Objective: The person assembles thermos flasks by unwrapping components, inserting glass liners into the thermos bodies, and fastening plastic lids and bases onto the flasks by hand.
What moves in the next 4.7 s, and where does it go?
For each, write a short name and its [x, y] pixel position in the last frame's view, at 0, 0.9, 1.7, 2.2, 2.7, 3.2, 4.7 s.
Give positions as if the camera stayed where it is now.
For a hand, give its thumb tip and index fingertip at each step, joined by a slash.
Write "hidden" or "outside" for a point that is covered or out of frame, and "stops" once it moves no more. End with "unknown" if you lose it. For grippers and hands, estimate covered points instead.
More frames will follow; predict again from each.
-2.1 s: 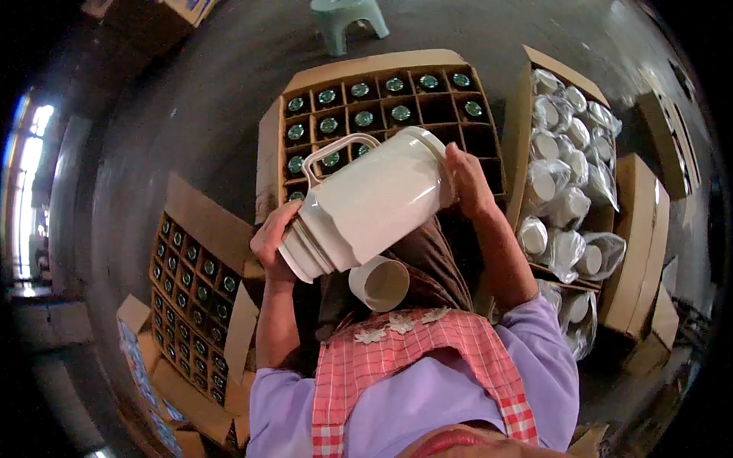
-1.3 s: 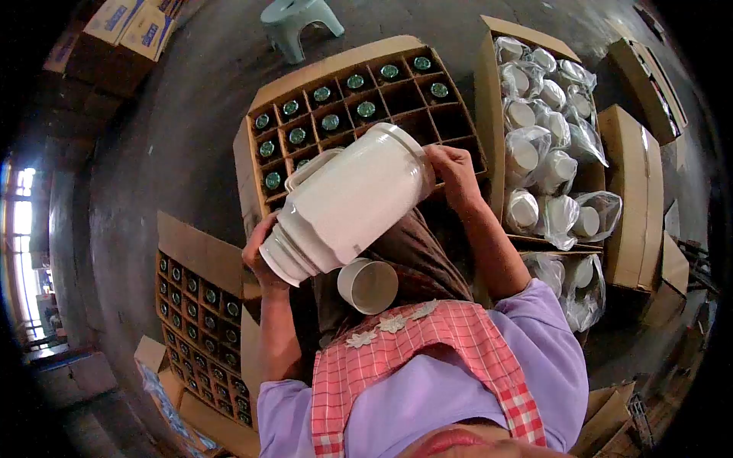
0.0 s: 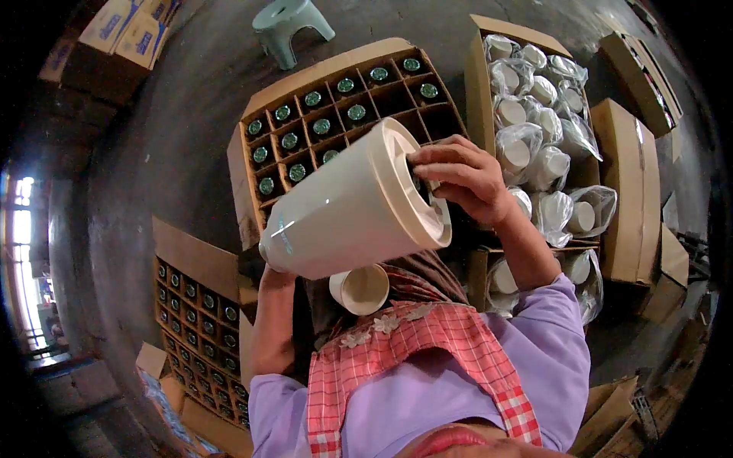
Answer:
white thermos body with handle: [349, 206] [381, 207] [386, 215] [438, 234] [392, 263] [292, 234] [297, 183]
white cup lid: [360, 289] [360, 289] [360, 289] [360, 289] [360, 289] [356, 283] [396, 216]
white round thermos base: [415, 183] [461, 176] [460, 175] [496, 193] [433, 223] [239, 204] [247, 133]
left hand: [288, 226]/[296, 204] [301, 211]/[310, 202] [324, 237]/[313, 211] [370, 262]/[389, 250] [370, 279]/[365, 215] [244, 260]/[245, 246] [269, 214]/[278, 201]
right hand: [432, 194]/[419, 172] [443, 171]/[435, 173] [442, 171]/[431, 168] [473, 192]/[459, 187] [434, 214]/[438, 207] [379, 311]/[375, 263] [423, 229]/[409, 204]

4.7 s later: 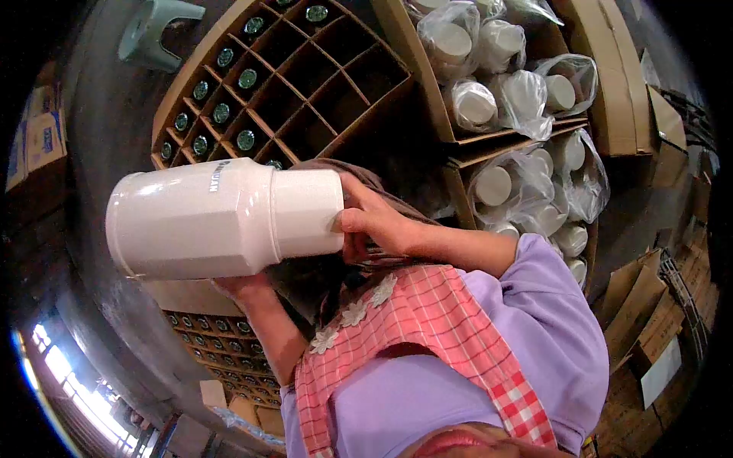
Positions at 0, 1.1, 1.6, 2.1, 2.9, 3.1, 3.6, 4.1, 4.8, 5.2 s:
white thermos body with handle: [200, 220] [281, 239] [281, 239] [281, 239] [287, 181] [504, 9] [549, 48] [518, 2] stops
white cup lid: [307, 213] hidden hidden [338, 300] [280, 245] outside [567, 35] outside stops
white round thermos base: [118, 227] [230, 204] [230, 204] [230, 204] hidden hidden hidden hidden hidden hidden
clear plastic bag: hidden [341, 115] [244, 135] [235, 198] [293, 125] [504, 8] [554, 57] [518, 2] stops
white thermos body with handle: [498, 49] [498, 49] [498, 49] [498, 49] [498, 49] [498, 49] [498, 49] [499, 43] [531, 57] [296, 139]
white cup lid: [506, 39] [506, 39] [506, 39] [506, 39] [506, 39] [506, 39] [506, 39] [502, 32] [543, 47] [366, 228]
clear plastic bag: [499, 48] [499, 48] [499, 48] [499, 48] [499, 48] [499, 48] [499, 48] [498, 40] [526, 52] [312, 145]
left hand: [199, 259]/[205, 233] [287, 146]/[279, 120] [199, 206]/[189, 190] [272, 310]/[271, 301] [246, 375]/[171, 317] [239, 257]/[215, 217] [282, 201]/[271, 177] [292, 206]/[281, 185] [320, 145]/[325, 126] [259, 171]/[294, 135]
right hand: [338, 229]/[321, 183] [290, 128]/[285, 135] [264, 121]/[259, 133] [380, 272]/[369, 269] [326, 74]/[321, 51] [561, 9]/[557, 3] [561, 77]/[557, 73] [511, 32]/[516, 20] [524, 16]/[508, 19] [369, 390]/[371, 379]

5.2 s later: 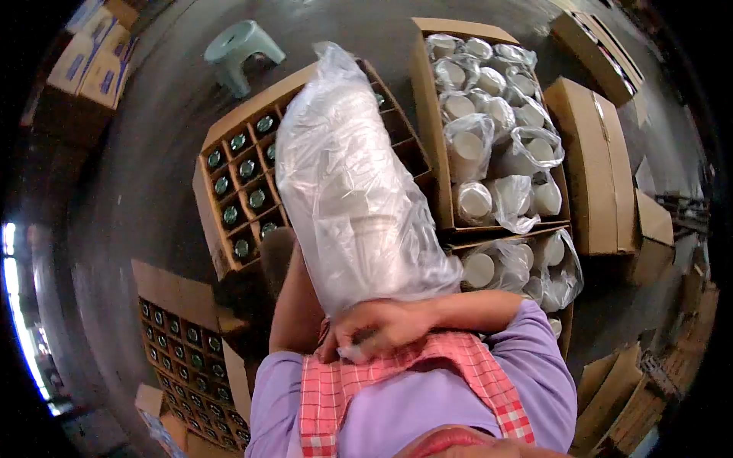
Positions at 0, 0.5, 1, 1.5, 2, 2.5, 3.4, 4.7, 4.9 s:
white thermos body with handle: [349, 177] [313, 269] [329, 234] [359, 253] [267, 207] [283, 206] [262, 196] [288, 259] [289, 257]
white cup lid: [376, 258] [355, 278] [339, 293] [327, 305] stops
clear plastic bag: [355, 189] [309, 246] [424, 150] [421, 190] [417, 228] [413, 263] [413, 263] hidden hidden
white round thermos base: hidden hidden [332, 164] [380, 180] [304, 153] [328, 168] stops
silver glass liner: [379, 100] [379, 100] [379, 100] [379, 100] [379, 100] [379, 100] [371, 100] [365, 290] [364, 265]
left hand: [327, 182]/[351, 173] [239, 230]/[274, 205] [273, 253]/[275, 249] [284, 283]/[266, 247] [212, 271]/[206, 254] [218, 245]/[208, 229] [206, 207]/[215, 201] [208, 231]/[230, 209] [213, 228]/[236, 214]
right hand: [355, 363]/[358, 357] [301, 231]/[296, 203] [413, 213]/[408, 200] [368, 169]/[371, 172] [336, 190]/[322, 174] [347, 126]/[321, 141] [373, 106]/[370, 90] [340, 176]/[345, 177] [387, 247]/[387, 231]

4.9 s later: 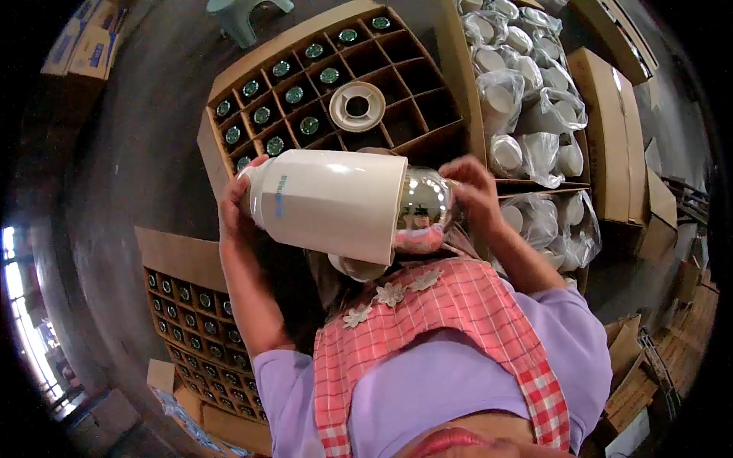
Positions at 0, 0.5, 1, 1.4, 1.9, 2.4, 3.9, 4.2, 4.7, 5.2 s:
white thermos body with handle: [326, 204] [327, 188] [383, 165] [385, 184] [298, 192] [264, 199] [298, 154] [304, 152] [312, 143] [318, 163]
white round thermos base: [357, 106] [357, 106] [357, 106] [357, 106] [357, 106] [358, 103] [344, 87] [349, 85] [357, 79] [381, 101]
silver glass liner: [424, 208] [404, 178] [302, 190] [337, 214] [299, 191] [276, 177] hidden hidden hidden hidden
left hand: [244, 172]/[266, 156] [254, 185]/[275, 175] [327, 218]/[237, 141] [355, 245]/[265, 165] [244, 227]/[248, 214] [229, 227]/[233, 214] [226, 206]/[235, 184] [233, 197]/[239, 182] [243, 197]/[242, 176] [265, 187]/[277, 171]
right hand: [451, 189]/[448, 173] [401, 217]/[410, 148] [461, 159]/[439, 144] [442, 137]/[414, 136] [355, 125]/[350, 125] [365, 122]/[363, 110] [382, 122]/[368, 104] [392, 107]/[376, 93] [391, 110]/[382, 101] [408, 114]/[385, 92]

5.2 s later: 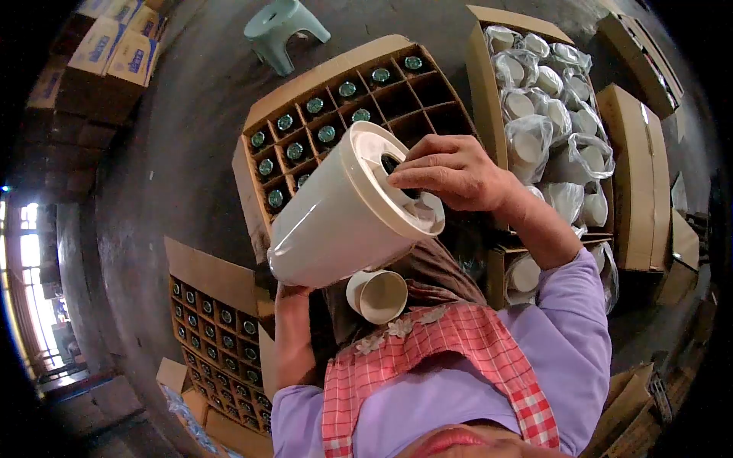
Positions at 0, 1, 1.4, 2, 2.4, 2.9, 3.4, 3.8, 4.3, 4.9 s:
white thermos body with handle: [341, 215] [375, 209] [375, 208] [401, 215] [441, 234] [455, 261] [404, 279] [344, 231] [297, 241] [321, 233]
white cup lid: [377, 295] [377, 295] [377, 295] [377, 295] [377, 295] [377, 295] [377, 295] [377, 295] [389, 251] [415, 243]
white round thermos base: [395, 179] [447, 168] [462, 168] [505, 178] [568, 195] [527, 231] [421, 233] [313, 176] [239, 239] [234, 214]
left hand: [290, 236]/[303, 219] [306, 238]/[301, 215] [298, 229]/[294, 208] [311, 234]/[323, 220] [345, 244]/[349, 223] [381, 285]/[404, 272] [357, 263]/[352, 223] [287, 236]/[284, 223] [298, 276]/[290, 263] [291, 267]/[293, 249]
right hand: [420, 194]/[396, 177] [437, 169]/[431, 159] [454, 173]/[444, 155] [491, 189]/[485, 173] [524, 225]/[525, 201] [546, 241]/[526, 233] [439, 282]/[442, 241] [433, 249]/[435, 213] [399, 290]/[394, 252] [442, 211]/[403, 222]

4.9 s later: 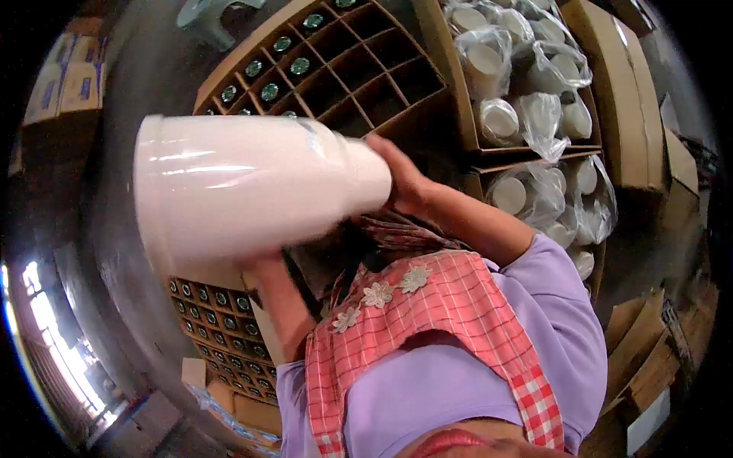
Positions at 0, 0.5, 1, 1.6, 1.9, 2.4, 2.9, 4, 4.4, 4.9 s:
white thermos body with handle: [246, 189] [287, 197] [297, 197] [297, 197] [297, 197] [297, 197] [314, 170] [533, 83] [528, 68] [530, 64]
white cup lid: [364, 177] [352, 259] hidden hidden hidden hidden [377, 254] [524, 89] [535, 59] [534, 60]
clear plastic bag: hidden [443, 191] [405, 149] [338, 80] [306, 96] [286, 179] [300, 184] [546, 78] [534, 57] [536, 52]
white round thermos base: [149, 195] [248, 160] [257, 153] [257, 153] [257, 153] [257, 153] hidden hidden hidden hidden
left hand: [232, 231]/[231, 213] [235, 214]/[239, 200] [240, 187]/[251, 176] [294, 107]/[299, 97] [261, 124]/[269, 113] [273, 262]/[270, 257] [306, 281]/[302, 280] [296, 130]/[297, 122] [301, 140]/[302, 133] [289, 169]/[291, 162]
right hand: [373, 133]/[338, 156] [416, 129]/[417, 125] [408, 130]/[405, 129] [336, 94]/[332, 94] [362, 78]/[344, 78] [380, 216]/[372, 217] [315, 249]/[294, 255] [542, 66]/[544, 61] [557, 56]/[557, 49] [478, 42]/[479, 45]

